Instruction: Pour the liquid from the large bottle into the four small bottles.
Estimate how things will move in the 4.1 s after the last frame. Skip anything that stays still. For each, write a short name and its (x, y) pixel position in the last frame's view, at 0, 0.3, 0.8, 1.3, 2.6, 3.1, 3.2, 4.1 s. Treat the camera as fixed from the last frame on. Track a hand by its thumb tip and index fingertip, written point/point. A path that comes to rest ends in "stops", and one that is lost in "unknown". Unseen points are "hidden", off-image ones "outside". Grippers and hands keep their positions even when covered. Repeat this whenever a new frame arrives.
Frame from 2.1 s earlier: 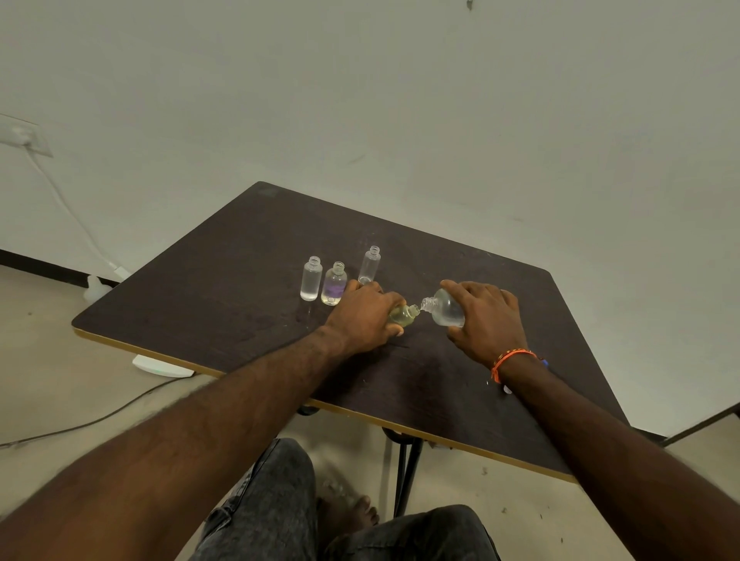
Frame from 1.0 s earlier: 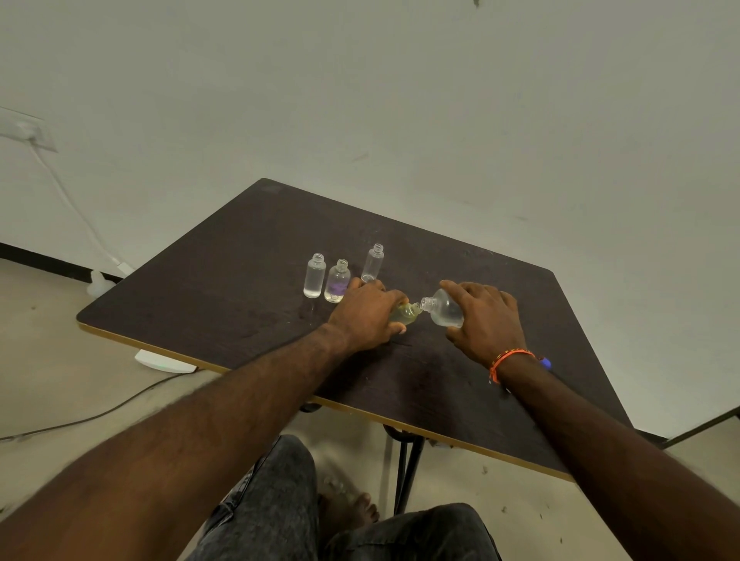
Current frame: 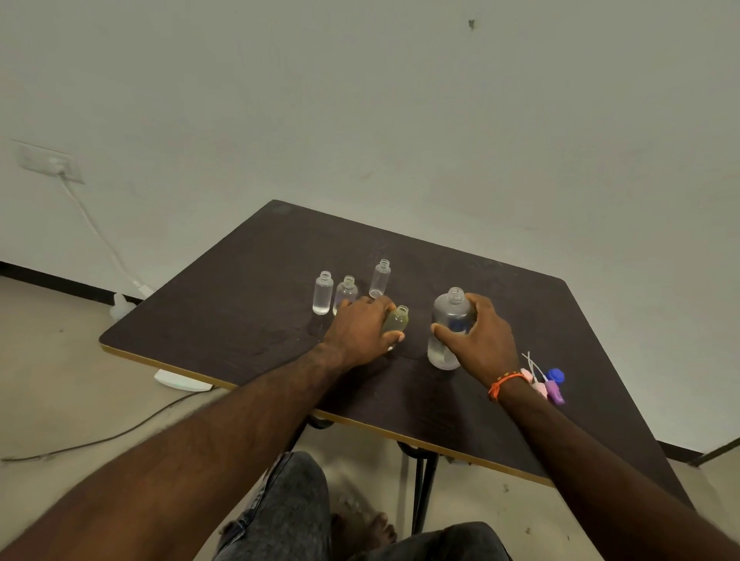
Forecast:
large clear bottle with label: (450, 330) (451, 333) (454, 329) (450, 329) (457, 307) (466, 324) (472, 336) (460, 337)
small yellowish bottle: (395, 324) (390, 327) (331, 319) (299, 290) stops
small slim clear bottle: (379, 279) (379, 279) (379, 279) (379, 279) (386, 284) (414, 307) (411, 329) (414, 342)
left hand: (403, 332)/(390, 306) (400, 335)/(382, 314) (344, 324)/(323, 309) (306, 294)/(291, 276) (392, 279)/(380, 275) (419, 310)/(408, 302) (419, 329)/(405, 317) (427, 343)/(417, 320)
right hand: (433, 328)/(462, 298) (434, 334)/(468, 303) (430, 333)/(490, 299) (430, 341)/(474, 309) (440, 321)/(473, 290) (451, 331)/(477, 302) (455, 344)/(480, 312) (457, 362)/(465, 310)

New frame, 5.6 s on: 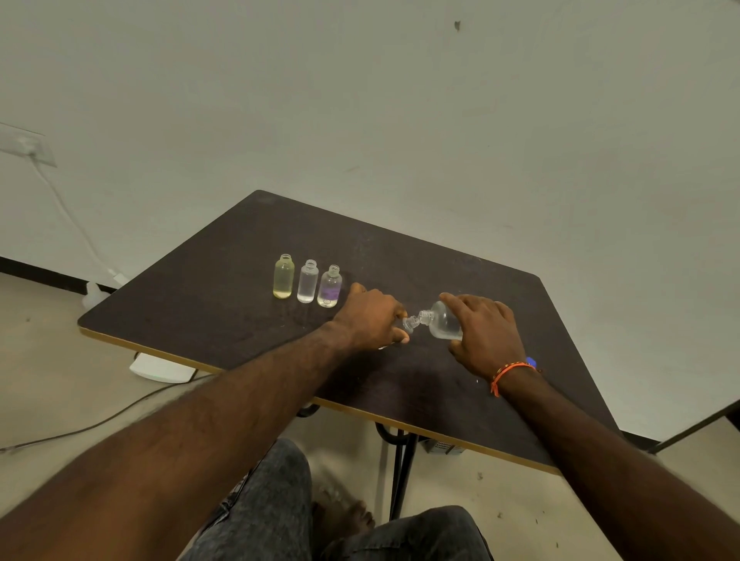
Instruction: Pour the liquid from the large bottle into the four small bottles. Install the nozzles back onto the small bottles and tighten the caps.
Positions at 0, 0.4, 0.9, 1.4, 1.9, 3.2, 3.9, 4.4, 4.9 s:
large clear bottle with label: (446, 320) (448, 320) (447, 317) (448, 316) (448, 314) (441, 320) (453, 290) stops
small slim clear bottle: (400, 329) (401, 328) (400, 328) (400, 327) (400, 327) (382, 314) stops
round pink cap: (502, 363) (502, 363) (502, 363) (502, 363) (502, 363) (502, 363) (502, 363) (502, 363) (483, 350)
left hand: (409, 333)/(401, 315) (409, 333)/(400, 313) (409, 333)/(400, 312) (408, 332)/(400, 313) (409, 332)/(400, 313) (390, 312)/(377, 293) stops
right hand: (449, 343)/(448, 293) (452, 340)/(448, 291) (453, 339)/(448, 291) (454, 338)/(448, 290) (453, 336)/(448, 288) (426, 322)/(456, 292) (437, 291)/(469, 273) (435, 327)/(471, 300) (476, 358)/(483, 350)

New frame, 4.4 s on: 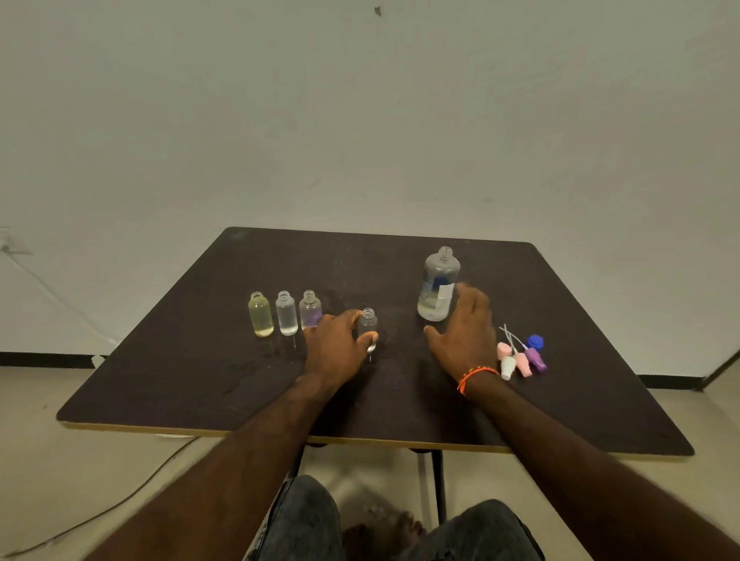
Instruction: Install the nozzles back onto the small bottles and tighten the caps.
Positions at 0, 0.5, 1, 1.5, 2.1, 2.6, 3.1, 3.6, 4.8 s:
round pink cap: (503, 350) (479, 342) (453, 332) (428, 323) (363, 313) stops
left hand: (373, 330)/(361, 313) (374, 331)/(359, 313) (373, 331)/(359, 314) (373, 332)/(361, 318) (373, 333)/(360, 324) (370, 335)/(366, 330) (370, 336)/(366, 330) (369, 337)/(367, 328) (372, 339)/(363, 323)
right hand: (426, 329)/(457, 291) (475, 353)/(482, 341) (494, 346)/(500, 339) (422, 322)/(419, 315) (365, 309)/(358, 301) (346, 328)/(372, 286) (351, 325)/(366, 296) (354, 320)/(360, 286) (363, 322)/(368, 298)

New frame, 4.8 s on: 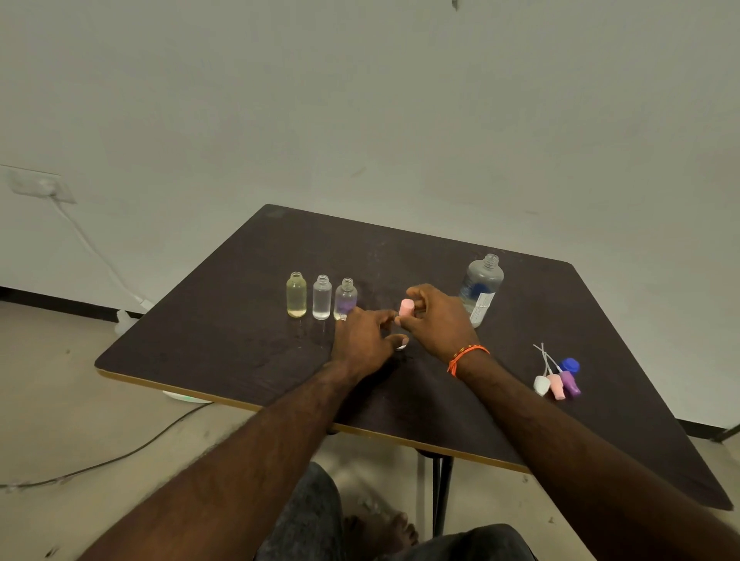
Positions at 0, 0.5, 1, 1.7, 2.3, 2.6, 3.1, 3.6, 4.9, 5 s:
small slim clear bottle: (401, 331) (402, 305) (404, 292) stops
small bottle with purple label: (346, 298) (346, 298) (346, 298) (345, 299) (361, 314) (412, 342) (439, 350) stops
round pink cap: (406, 308) (407, 285) (408, 273) stops
white spray nozzle with tube: (541, 385) (541, 385) (541, 385) (541, 385) (541, 385) (541, 385) (541, 385) (531, 389) (505, 285) (503, 319)
left hand: (405, 336)/(398, 319) (400, 302)/(399, 304) (398, 303)/(388, 284) (351, 303)/(332, 279) (373, 319)/(359, 300) (420, 348)/(409, 325) (448, 349)/(436, 326) stops
right hand: (400, 317)/(407, 295) (403, 300)/(413, 274) (402, 298)/(418, 263) (371, 322)/(374, 287) (375, 321)/(374, 297) (420, 349)/(421, 324) (527, 364)/(504, 345) (537, 395)/(520, 376) (504, 291)/(511, 281) (509, 315)/(517, 305)

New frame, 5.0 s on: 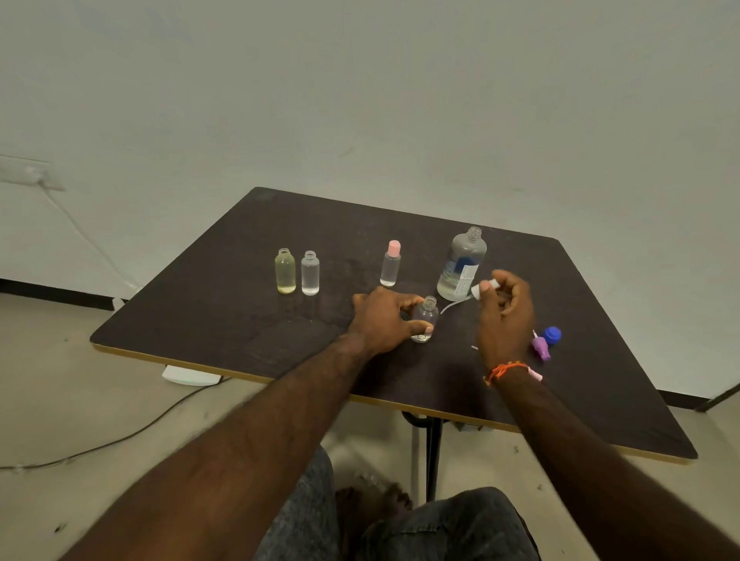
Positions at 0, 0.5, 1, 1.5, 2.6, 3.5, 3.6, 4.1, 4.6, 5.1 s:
small bottle with purple label: (424, 319) (424, 319) (424, 319) (435, 325) (467, 337) stops
white spray nozzle with tube: (484, 288) (491, 303) (498, 291) (491, 284) (521, 298) (538, 302) (542, 294) (478, 312) stops
left hand: (430, 321)/(424, 298) (430, 320)/(425, 298) (429, 320)/(423, 297) (440, 326)/(433, 303) (475, 340)/(465, 313) (477, 340)/(467, 310) (478, 340)/(468, 312) (477, 342)/(469, 314) (475, 341)/(465, 310) (475, 341)/(469, 317)
right hand: (488, 282)/(497, 273) (493, 298)/(503, 289) (499, 287)/(510, 278) (495, 282)/(503, 271) (526, 292)/(541, 285) (553, 293)/(558, 291) (557, 286)/(563, 283) (479, 311)/(485, 300) (476, 308)/(477, 307) (473, 317)/(485, 293)

